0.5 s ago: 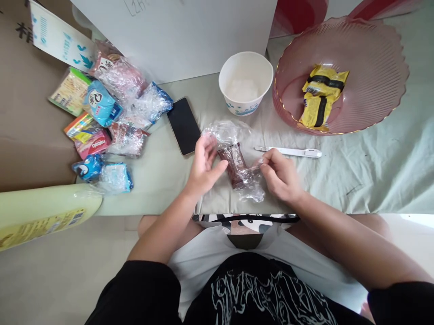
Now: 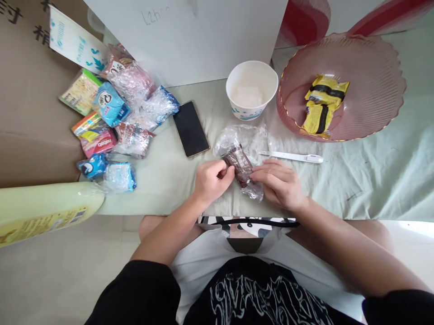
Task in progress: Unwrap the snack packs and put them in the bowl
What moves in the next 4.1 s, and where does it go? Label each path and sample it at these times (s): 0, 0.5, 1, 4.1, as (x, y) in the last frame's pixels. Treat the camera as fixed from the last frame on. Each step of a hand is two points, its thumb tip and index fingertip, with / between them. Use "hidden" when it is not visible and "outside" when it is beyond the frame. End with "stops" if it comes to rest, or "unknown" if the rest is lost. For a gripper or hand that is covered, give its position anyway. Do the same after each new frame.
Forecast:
brown cocoa snack pack: (239, 165) (245, 165) (249, 163) (335, 109)
clear plastic wrap sheet: (241, 158) (247, 168) (249, 165) (226, 198)
left hand: (232, 166)/(219, 180) (238, 170)/(234, 171) (239, 175)/(234, 183) (176, 182)/(190, 184)
right hand: (267, 179)/(253, 185) (259, 171)/(253, 169) (248, 173)/(254, 169) (260, 184)/(254, 161)

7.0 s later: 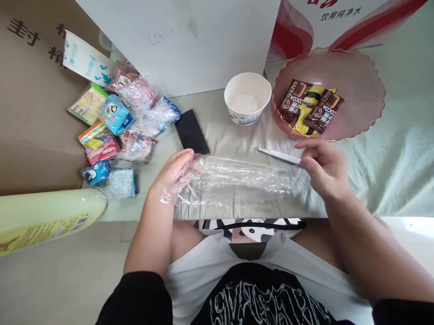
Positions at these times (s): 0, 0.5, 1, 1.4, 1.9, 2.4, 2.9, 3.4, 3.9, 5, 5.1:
clear plastic wrap sheet: (237, 183) (229, 197) (244, 166) (242, 166) (243, 169) (241, 185) (245, 175) (248, 181) (245, 173) (246, 179) (244, 179)
left hand: (198, 151)/(190, 162) (217, 163)/(211, 173) (233, 168)/(243, 168) (230, 173)/(224, 149) (226, 172)/(229, 174) (224, 161)/(221, 166) (229, 172)/(229, 164) (226, 168)/(226, 170) (233, 176)/(228, 170) (245, 186)/(241, 182) (244, 186)/(240, 180)
right hand: (300, 157)/(294, 152) (246, 210)/(249, 213) (253, 170)/(255, 177) (263, 173)/(266, 147) (264, 174)/(261, 176) (266, 177)/(250, 168) (255, 179)/(258, 183) (266, 168)/(265, 171) (254, 181)/(259, 161) (251, 189)/(254, 178) (248, 195)/(250, 183)

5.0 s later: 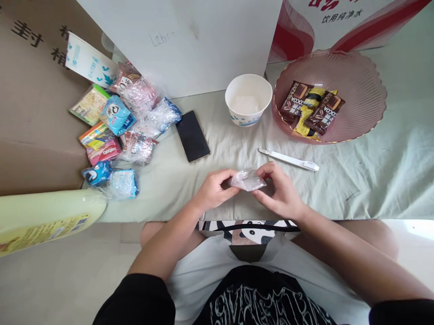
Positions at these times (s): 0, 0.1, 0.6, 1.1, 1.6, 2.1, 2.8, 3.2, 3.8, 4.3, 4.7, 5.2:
clear plastic wrap sheet: (247, 181) (245, 181) (245, 185) (244, 189) (251, 177) (252, 178) (250, 176) (248, 176) (253, 172) (259, 172) (251, 177) (254, 172)
left hand: (246, 188)/(242, 183) (244, 187)/(241, 181) (239, 185)/(245, 178) (247, 190)/(237, 197) (245, 184)/(243, 173) (244, 187)/(240, 180) (234, 181)/(234, 180) (236, 180)/(236, 179) (239, 180)/(238, 179) (242, 183)/(240, 173) (241, 192)/(247, 171) (240, 181)/(240, 174)
right hand: (252, 190)/(254, 180) (248, 196)/(251, 184) (242, 192)/(247, 189) (252, 189)/(250, 177) (251, 183)/(255, 178) (251, 183)/(251, 182) (258, 175)/(254, 166) (258, 175)/(262, 168) (261, 173)/(264, 165) (266, 168)/(268, 163) (257, 175)/(258, 168) (266, 166)/(270, 154)

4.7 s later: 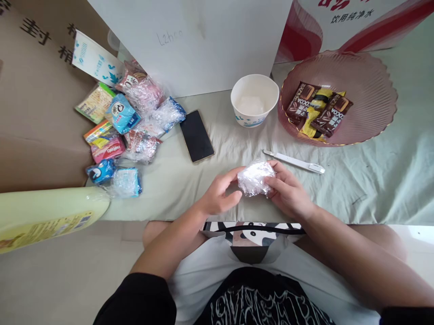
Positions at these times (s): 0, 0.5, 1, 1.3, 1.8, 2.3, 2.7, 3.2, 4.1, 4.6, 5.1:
clear plastic wrap sheet: (256, 179) (259, 173) (250, 174) (242, 197) (254, 173) (249, 172) (253, 175) (248, 179) stops
left hand: (246, 193)/(252, 172) (244, 182)/(244, 175) (238, 174)/(233, 184) (241, 183)/(243, 178) (244, 186)/(240, 169) (231, 173)/(233, 176) (234, 179)/(236, 167) (253, 186)/(247, 182) (246, 186)/(247, 178) (249, 178)/(246, 176) (246, 180)/(247, 176)
right hand: (262, 177)/(263, 170) (272, 167)/(275, 156) (264, 174)/(274, 170) (257, 177)/(265, 174) (271, 163)/(278, 162) (266, 167)/(269, 161) (268, 164)/(272, 162) (263, 185)/(255, 170) (252, 183)/(253, 172) (254, 178)/(253, 175) (254, 179)/(253, 177)

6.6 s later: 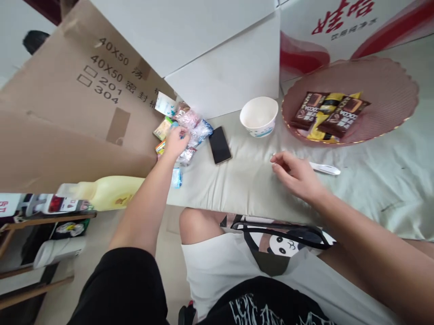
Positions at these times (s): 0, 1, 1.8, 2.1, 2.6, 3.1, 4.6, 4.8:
blue snack pack in plastic wrap: (201, 132) (192, 133) (198, 160) (203, 160) (207, 155) (246, 178) (258, 176) (259, 174)
white utility knife: (313, 166) (293, 160) (294, 167) (294, 167) (292, 164) (290, 176) (287, 161) (274, 174)
left hand: (190, 135)/(190, 132) (192, 142)/(186, 136) (188, 148)/(192, 154) (187, 160)/(190, 154) (213, 164)/(211, 161) (233, 187)/(242, 186) (252, 173)/(243, 172) (253, 173)/(241, 173)
right hand: (273, 166)/(272, 165) (288, 166)/(286, 158) (281, 167)/(275, 161) (281, 167)/(275, 162) (283, 165)/(274, 159) (270, 186)/(266, 171) (285, 169)/(272, 168) (273, 177)/(267, 178)

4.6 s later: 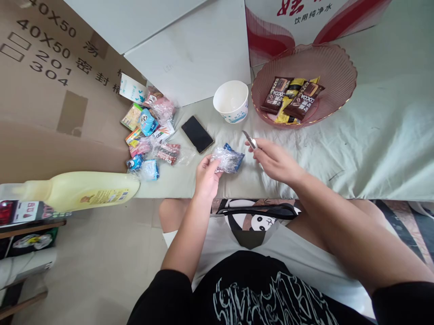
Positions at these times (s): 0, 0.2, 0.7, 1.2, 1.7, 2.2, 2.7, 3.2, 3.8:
blue snack pack in plastic wrap: (228, 160) (228, 158) (230, 161) (231, 164) (244, 170) (238, 161) (236, 163) (237, 164) (230, 161)
white utility knife: (253, 144) (242, 156) (242, 159) (262, 144) (269, 141) stops
left hand: (223, 158)/(217, 158) (223, 157)/(214, 159) (223, 161)/(214, 162) (222, 164)/(214, 167) (236, 161)/(231, 148) (227, 160)/(222, 150) (224, 164)/(219, 158) (225, 167)/(222, 165) (212, 152)/(218, 157)
right hand: (252, 151)/(242, 152) (242, 159)/(238, 162) (243, 161)/(248, 168) (261, 151)/(257, 143) (252, 164)/(239, 162) (263, 159)/(256, 162) (257, 162)/(251, 161) (260, 150)/(253, 153) (234, 170)/(236, 156)

